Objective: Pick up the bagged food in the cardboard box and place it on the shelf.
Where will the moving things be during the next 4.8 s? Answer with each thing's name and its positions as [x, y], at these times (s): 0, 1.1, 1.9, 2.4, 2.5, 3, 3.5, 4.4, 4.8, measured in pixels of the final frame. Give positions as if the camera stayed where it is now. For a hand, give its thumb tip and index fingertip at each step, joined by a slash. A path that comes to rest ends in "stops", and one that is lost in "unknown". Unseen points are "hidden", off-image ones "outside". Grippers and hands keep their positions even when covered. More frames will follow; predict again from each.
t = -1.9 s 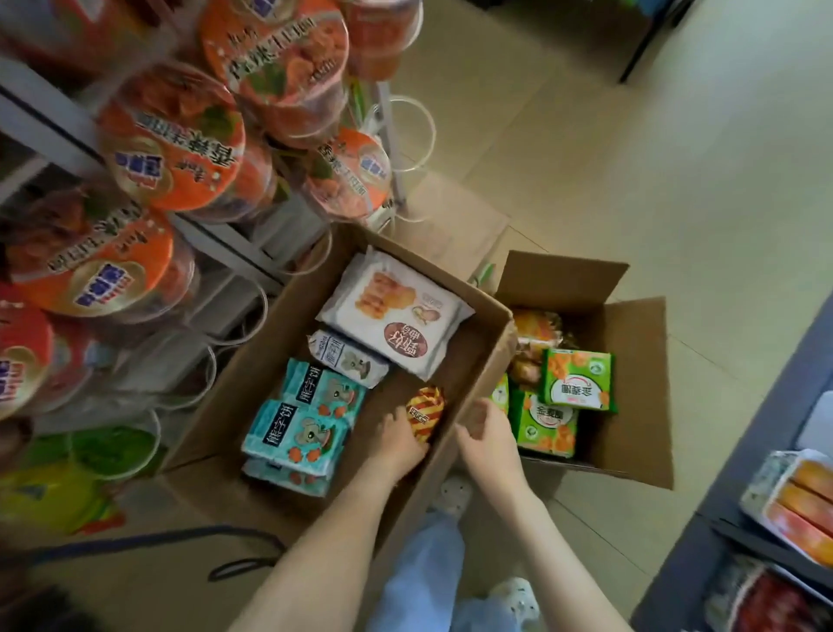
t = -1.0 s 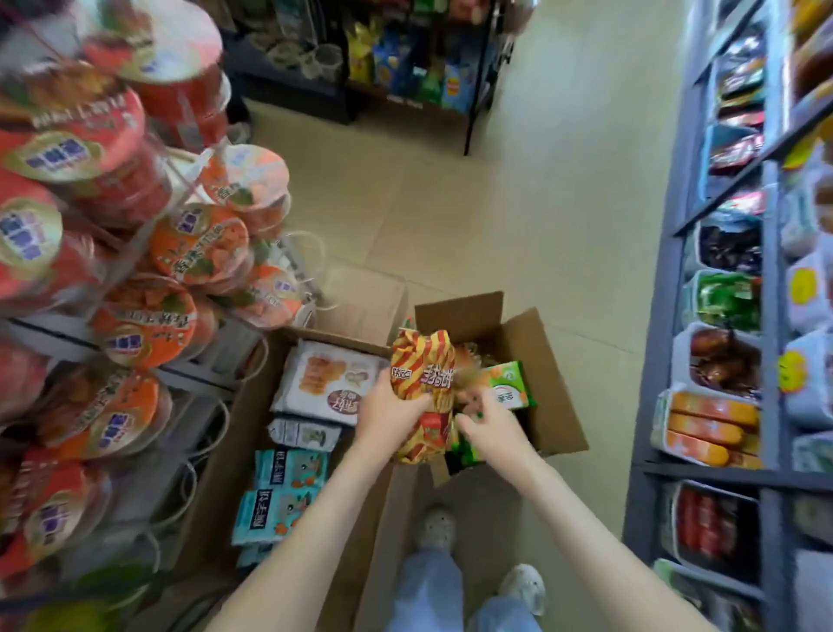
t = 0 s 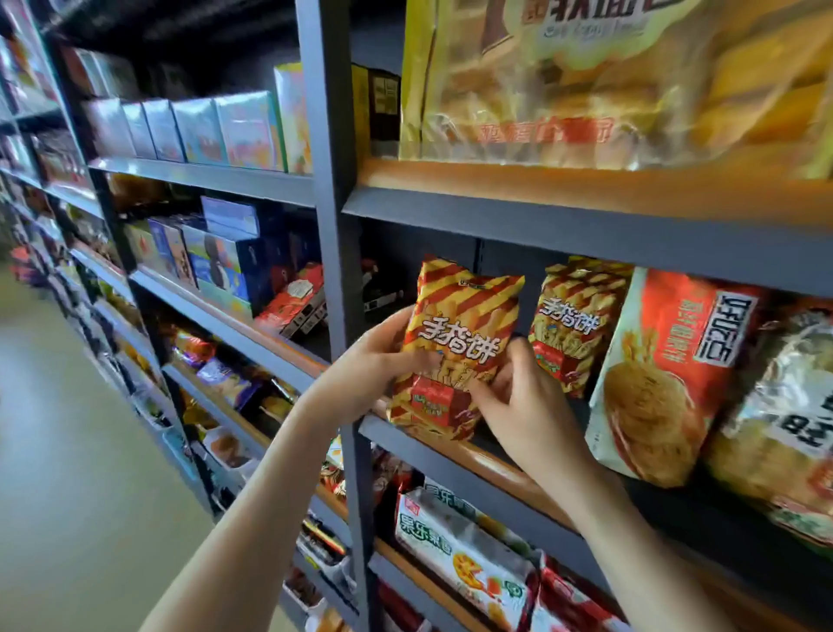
yellow and red striped biscuit bag: [453, 349] [565, 339] [546, 374] stops
left hand: [441, 362]/[442, 319] [550, 377]/[551, 339] [292, 577]/[303, 563] unknown
right hand: [465, 380]/[491, 367] [523, 386]/[607, 351] [303, 580]/[301, 569] outside outside unknown

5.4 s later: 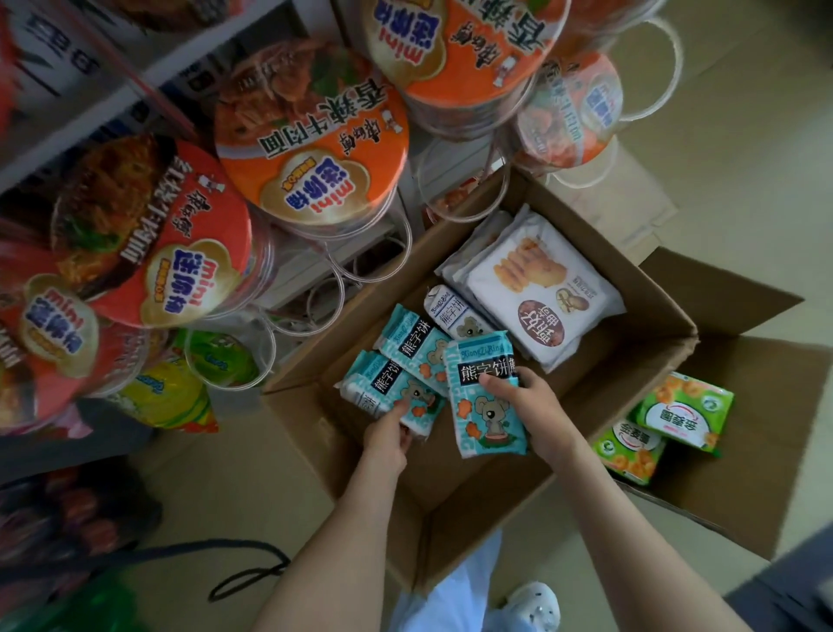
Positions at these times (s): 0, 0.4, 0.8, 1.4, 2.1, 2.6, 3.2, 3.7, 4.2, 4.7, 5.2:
teal koala biscuit bag: [485, 395] [586, 420] hidden hidden hidden hidden hidden hidden hidden hidden hidden
teal koala biscuit bags: [392, 392] [420, 390] outside hidden hidden hidden hidden hidden hidden hidden hidden
left hand: [414, 402]/[405, 407] [438, 410]/[423, 405] outside unknown
right hand: [479, 379]/[489, 372] [588, 393]/[590, 385] unknown

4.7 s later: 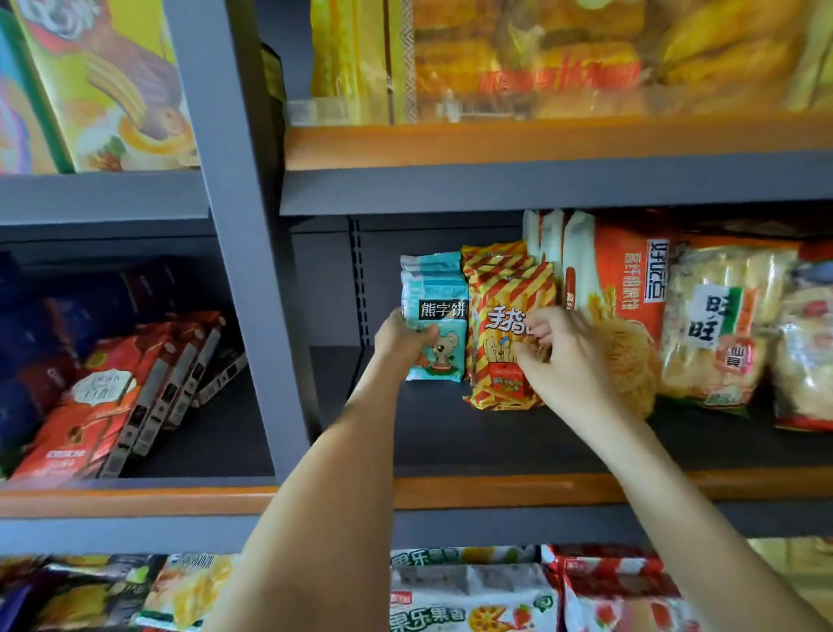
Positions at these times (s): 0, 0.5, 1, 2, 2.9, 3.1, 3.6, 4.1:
yellow and red striped biscuit bag: [508, 336] [508, 323] [578, 314] stops
teal koala biscuit bag: [436, 328] [438, 321] [505, 340] stops
left hand: [439, 331]/[425, 323] [436, 332]/[408, 336] [465, 368]/[447, 347] unknown
right hand: [516, 339]/[524, 316] [498, 365]/[507, 331] [489, 380]/[487, 362] unknown

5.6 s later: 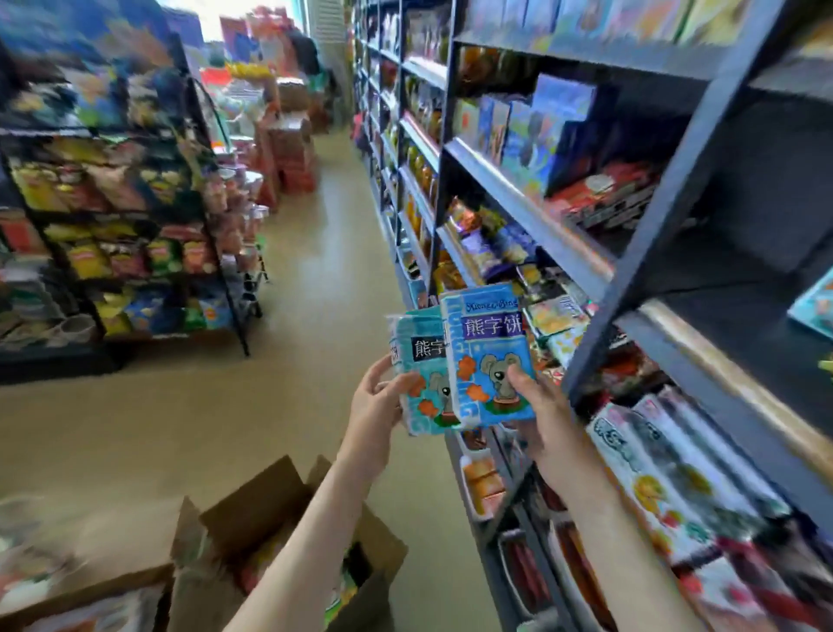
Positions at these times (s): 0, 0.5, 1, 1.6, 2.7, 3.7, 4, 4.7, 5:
teal koala biscuit bag: [427, 371] [550, 306] [669, 300] [722, 273] [751, 240] [745, 235] [747, 235] [828, 264] [825, 245]
blue koala biscuit bag: [489, 354] [652, 312] outside outside [830, 283] [815, 278] outside outside outside
left hand: [418, 382]/[407, 363] [530, 307]/[541, 303] [641, 307]/[646, 303] [711, 275]/[694, 256] [730, 243]/[738, 251] [716, 240]/[730, 248] [715, 239]/[727, 248] [785, 291]/[788, 292] [770, 272]/[789, 278]
right hand: [502, 367]/[492, 364] [674, 347]/[655, 332] outside outside [788, 321]/[832, 323] [767, 312]/[822, 309] outside outside outside

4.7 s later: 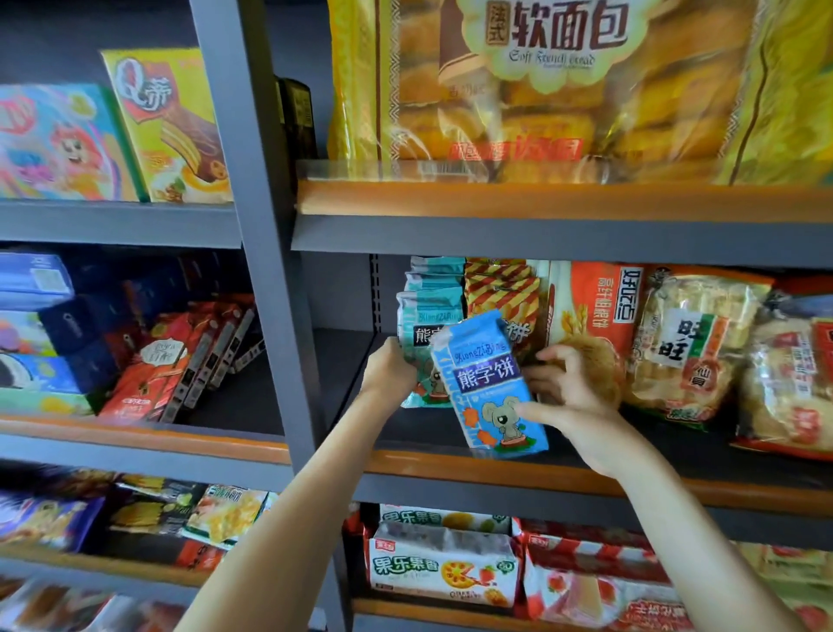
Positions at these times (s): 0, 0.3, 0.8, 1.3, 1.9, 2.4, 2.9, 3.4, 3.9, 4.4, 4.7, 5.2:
teal koala biscuit bag: [427, 341] [419, 331] [430, 296] stops
blue koala biscuit bag: [488, 386] [466, 378] [431, 368] [430, 359] stops
left hand: [406, 362]/[406, 360] [388, 355]/[400, 351] [379, 316]/[439, 340] [419, 375]/[413, 349] [422, 376]/[418, 347] [411, 391]/[419, 379] outside unknown
right hand: [513, 411]/[534, 359] [491, 407]/[507, 363] [440, 393]/[459, 354] [442, 382]/[460, 358] [443, 386]/[460, 371] [457, 395]/[459, 399] outside unknown

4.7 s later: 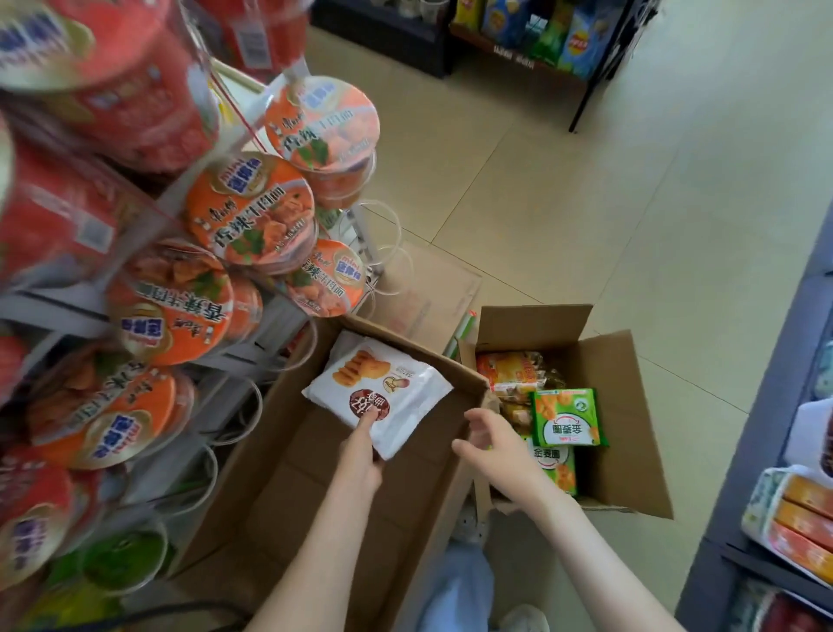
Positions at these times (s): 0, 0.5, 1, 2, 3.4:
white cookie bag: [377, 391] [637, 430] hidden hidden hidden
left hand: [383, 406]/[382, 411] [607, 489]/[606, 474] unknown
right hand: [453, 438]/[462, 408] [788, 495]/[740, 481] unknown

